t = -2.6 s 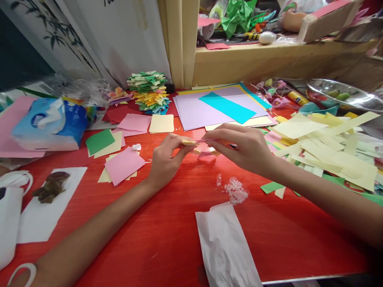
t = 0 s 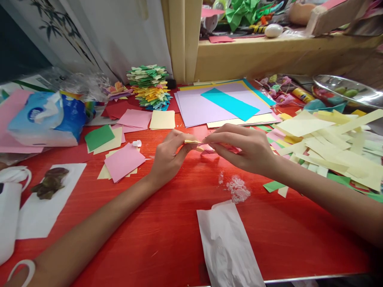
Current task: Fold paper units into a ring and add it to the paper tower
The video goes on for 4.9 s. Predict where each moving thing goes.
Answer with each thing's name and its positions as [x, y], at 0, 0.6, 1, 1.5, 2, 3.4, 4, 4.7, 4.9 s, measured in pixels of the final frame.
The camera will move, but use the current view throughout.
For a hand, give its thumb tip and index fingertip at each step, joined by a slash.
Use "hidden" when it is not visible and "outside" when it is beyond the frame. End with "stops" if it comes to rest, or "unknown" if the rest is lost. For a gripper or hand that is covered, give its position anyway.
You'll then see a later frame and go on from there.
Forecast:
pink and pale yellow paper ring: [202, 145] [202, 145] [201, 145] [202, 146] [202, 147] [206, 150] [209, 167] [206, 171] [207, 171]
left hand: [195, 144]/[199, 144] [195, 145]/[198, 145] [196, 145]/[199, 144] [195, 144]/[199, 144] [197, 145]/[201, 145] [201, 147]/[202, 148] [202, 148]/[191, 161] [201, 146]/[202, 163] [202, 145]/[205, 161]
right hand: [216, 143]/[204, 146] [216, 143]/[205, 146] [217, 143]/[205, 146] [217, 144]/[204, 146] [214, 143]/[204, 144] [213, 140]/[204, 142] [204, 150]/[203, 151] stops

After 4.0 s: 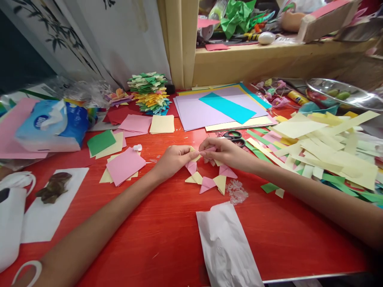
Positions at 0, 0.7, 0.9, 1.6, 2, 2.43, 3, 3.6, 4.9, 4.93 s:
pink and pale yellow paper ring: [207, 170] [205, 173] [205, 174] [206, 171] [206, 172] [207, 173] [192, 128] [201, 139] [202, 146] [202, 146]
left hand: [200, 151]/[190, 164] [200, 149]/[201, 166] [200, 148]/[203, 163] [198, 148]/[196, 162] [199, 148]/[197, 161] [201, 151]/[194, 163] [178, 132]/[174, 130] [185, 136]/[174, 121] [193, 146]/[195, 143] [193, 146]/[195, 143]
right hand: [202, 153]/[201, 154] [201, 157]/[203, 152] [202, 155]/[205, 152] [203, 151]/[207, 149] [202, 151]/[205, 149] [202, 152]/[206, 150] [228, 119]/[205, 131] [220, 131]/[215, 137] [212, 141]/[204, 141] [212, 141]/[204, 142]

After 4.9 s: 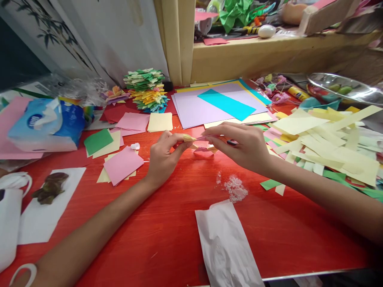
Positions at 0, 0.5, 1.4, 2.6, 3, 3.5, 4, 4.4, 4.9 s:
pink and pale yellow paper ring: [200, 143] [200, 144] [204, 156] [202, 138] [201, 137] [200, 138] stops
stack of green paper rings: [144, 78] [144, 78] [144, 78] [144, 78] [146, 77] [146, 75] [142, 65] [108, 51] [105, 95]
left hand: [191, 143]/[193, 141] [191, 144]/[193, 143] [193, 144]/[197, 155] [184, 125]/[179, 126] [146, 91]/[144, 70] [145, 88]/[146, 71] [141, 78]/[142, 65] [112, 68]/[107, 50] [106, 110]/[109, 100]
right hand: [210, 138]/[202, 139] [210, 141]/[201, 143] [202, 144]/[197, 147] [214, 130]/[213, 138] [215, 129]/[212, 136] [213, 129]/[210, 135] [212, 130]/[209, 137] [212, 130]/[207, 138] [210, 131]/[206, 139]

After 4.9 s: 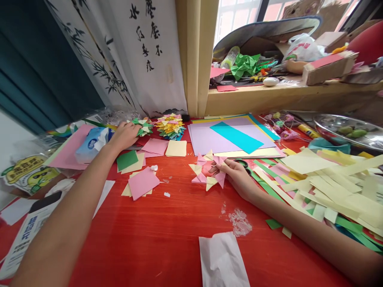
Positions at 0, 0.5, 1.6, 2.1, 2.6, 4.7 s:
pink and pale yellow paper ring: [208, 170] [208, 171] [188, 124] [178, 121] [171, 119] [172, 121]
stack of green paper rings: [140, 127] [143, 127] [149, 128] stops
left hand: [138, 136]/[142, 129] [142, 138]/[146, 131] [182, 124]/[181, 126] unknown
right hand: [218, 164]/[214, 169] [217, 164]/[215, 171] [228, 155]/[222, 155] [227, 156]/[222, 154] [226, 157]/[221, 155] [217, 167]/[214, 170]

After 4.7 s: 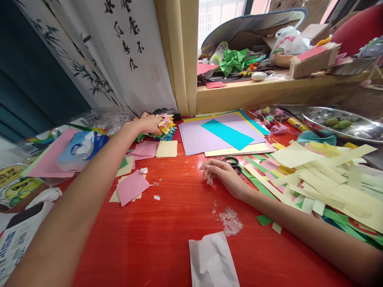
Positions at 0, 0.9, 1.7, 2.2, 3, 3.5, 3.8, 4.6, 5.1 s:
pink and pale yellow paper ring: [163, 121] [158, 116] [164, 121] [178, 117] [178, 156] [178, 176] [173, 177] stops
stack of yellow paper rings: [165, 128] [160, 121] [166, 127] [181, 124] [186, 157] [182, 180] [175, 182] stops
blue and yellow paper ring: hidden hidden hidden hidden [213, 154] [213, 157] [215, 157] [212, 137] [167, 126]
green and cream paper ring: hidden [161, 130] [161, 130] [161, 130] [161, 130] [161, 130] [162, 128] [164, 128] [152, 104]
left hand: [162, 134]/[161, 123] [158, 125]/[158, 120] [162, 131]/[163, 127] [175, 129]/[173, 128] [164, 164]/[174, 168] [162, 197]/[179, 179] [165, 139]/[167, 129] [163, 135]/[166, 127] [154, 116]/[152, 104]
right hand: [206, 167]/[202, 170] [205, 167]/[202, 172] [206, 168]/[203, 173] [211, 159]/[204, 157] [222, 152]/[221, 148] [218, 155]/[223, 147] [222, 156]/[225, 146] [216, 132]/[214, 126] [177, 119]/[175, 117]

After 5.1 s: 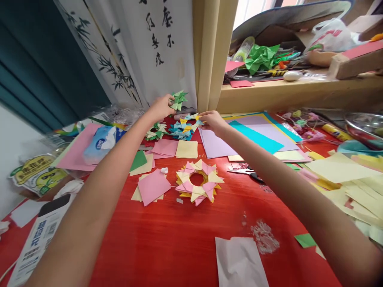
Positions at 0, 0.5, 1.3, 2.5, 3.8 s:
blue and yellow paper ring: [189, 124] [182, 130] stops
green and cream paper ring: [178, 100] [184, 114] [184, 127] [182, 118] [181, 120]
left hand: [177, 114]/[175, 101] [179, 123]/[183, 112] [177, 138]/[181, 128] [179, 127]/[177, 118] [179, 129]/[177, 120]
right hand: [201, 118]/[198, 116] [193, 119]/[193, 119] [194, 120]/[193, 123] [197, 126]/[195, 127] [192, 129]/[195, 129]

